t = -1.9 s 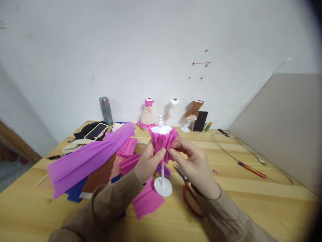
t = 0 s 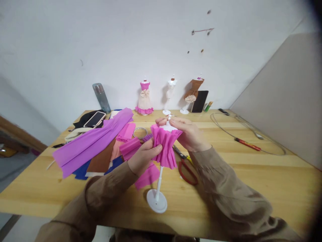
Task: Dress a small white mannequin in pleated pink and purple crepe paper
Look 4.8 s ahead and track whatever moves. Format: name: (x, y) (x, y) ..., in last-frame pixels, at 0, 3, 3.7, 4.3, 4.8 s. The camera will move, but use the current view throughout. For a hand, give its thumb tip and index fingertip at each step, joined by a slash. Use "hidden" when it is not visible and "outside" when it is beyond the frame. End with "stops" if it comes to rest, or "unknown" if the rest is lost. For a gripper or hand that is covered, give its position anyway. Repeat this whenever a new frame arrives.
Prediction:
small white mannequin on stand: (162, 165) (151, 160) stops
pleated pink crepe paper: (165, 145) (146, 143) (148, 143) (146, 145) (128, 140)
right hand: (168, 121)/(163, 125) (149, 142)/(152, 143) (148, 133)/(154, 140) (148, 141)/(152, 142) (148, 146)/(145, 142)

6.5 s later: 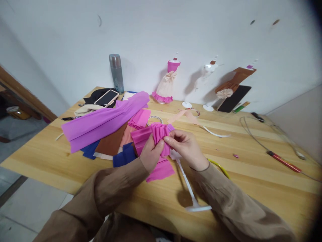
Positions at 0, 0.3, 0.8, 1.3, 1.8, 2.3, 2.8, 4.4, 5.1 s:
left hand: (166, 140)/(164, 131) (163, 138)/(162, 131) (162, 137)/(165, 135) (160, 133)/(165, 131) (155, 136)/(158, 132) (157, 139)/(158, 138) unknown
right hand: (163, 136)/(167, 141) (163, 138)/(168, 140) (162, 139)/(165, 141) (163, 138)/(162, 136) (164, 138)/(162, 136) (161, 139)/(160, 137) (161, 138)/(160, 138) (165, 135)/(170, 141) (168, 144)/(177, 148)

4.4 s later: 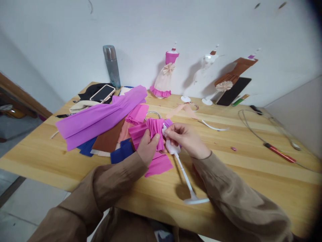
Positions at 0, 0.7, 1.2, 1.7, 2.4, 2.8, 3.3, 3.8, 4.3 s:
small white mannequin on stand: (176, 153) (175, 151) (169, 147) (172, 143) (169, 144) (173, 142) (176, 151) (176, 149) (175, 148)
pleated pink crepe paper: (155, 132) (155, 130) (154, 127) (155, 127) (152, 126) (151, 126) (156, 126) stops
left hand: (162, 133)/(159, 131) (159, 129)/(159, 132) (156, 124)/(158, 125) (157, 125)/(159, 128) (159, 123)/(161, 121) (157, 125)/(159, 127) (159, 128)/(164, 123) (156, 124)/(156, 120) (160, 126)/(158, 121)
right hand: (163, 130)/(168, 136) (167, 139)/(176, 143) (163, 134)/(174, 136) (168, 133)/(175, 132) (164, 135)/(171, 133) (167, 137)/(177, 135) (179, 139)/(167, 128) (178, 135)/(166, 125) (179, 135)/(167, 126)

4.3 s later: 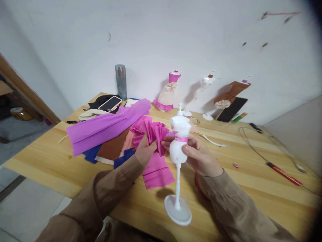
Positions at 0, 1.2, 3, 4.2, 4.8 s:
small white mannequin on stand: (179, 159) (172, 154) (169, 149) (175, 142) (176, 143)
pleated pink crepe paper: (158, 136) (159, 137) hidden (160, 142) (163, 144)
right hand: (182, 147)/(171, 138) (170, 142)/(179, 144) (165, 146)/(174, 147) (170, 152)/(177, 148) (173, 155)/(175, 152)

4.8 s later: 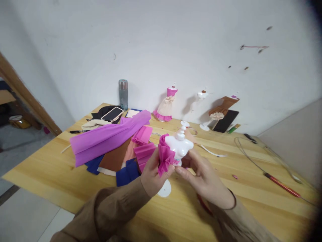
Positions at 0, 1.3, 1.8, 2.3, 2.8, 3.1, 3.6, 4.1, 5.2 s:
small white mannequin on stand: (177, 154) (170, 178) (172, 180) (172, 180) (172, 180) (172, 180) (171, 178) (165, 173) (170, 161)
pleated pink crepe paper: (165, 155) (150, 149) (160, 153) (164, 153) (161, 154) (162, 153) (152, 146) stops
left hand: (174, 163)/(174, 146) (154, 148)/(159, 149) (165, 159)/(165, 161) (161, 150)/(159, 149) (170, 156)/(169, 153) (173, 157)/(171, 156) (162, 152)/(159, 152) (161, 148)/(160, 153) (163, 150)/(161, 150)
right hand: (175, 166)/(176, 163) (166, 167)/(169, 169) (166, 156)/(171, 161) (165, 155)/(168, 157) (162, 158)/(165, 159) (165, 159)/(168, 164) (168, 174)/(177, 178) (162, 169)/(169, 173) (164, 157)/(172, 155)

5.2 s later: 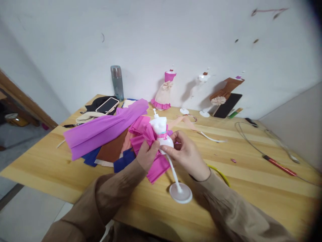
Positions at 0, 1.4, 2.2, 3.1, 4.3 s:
small white mannequin on stand: (168, 150) (154, 152) (155, 153) (161, 162) hidden
pleated pink crepe paper: (149, 136) (139, 130) (141, 132) (141, 128) hidden
small pleated purple crepe paper: (171, 134) (171, 134) (171, 135) (154, 137) (164, 150)
left hand: (160, 139)/(158, 140) (157, 131)/(155, 135) (157, 133)/(156, 139) (165, 141)/(159, 136) unknown
right hand: (161, 146)/(170, 144) (177, 134)/(181, 138) (171, 140)/(176, 146) (159, 148)/(159, 142) (171, 151)/(175, 160)

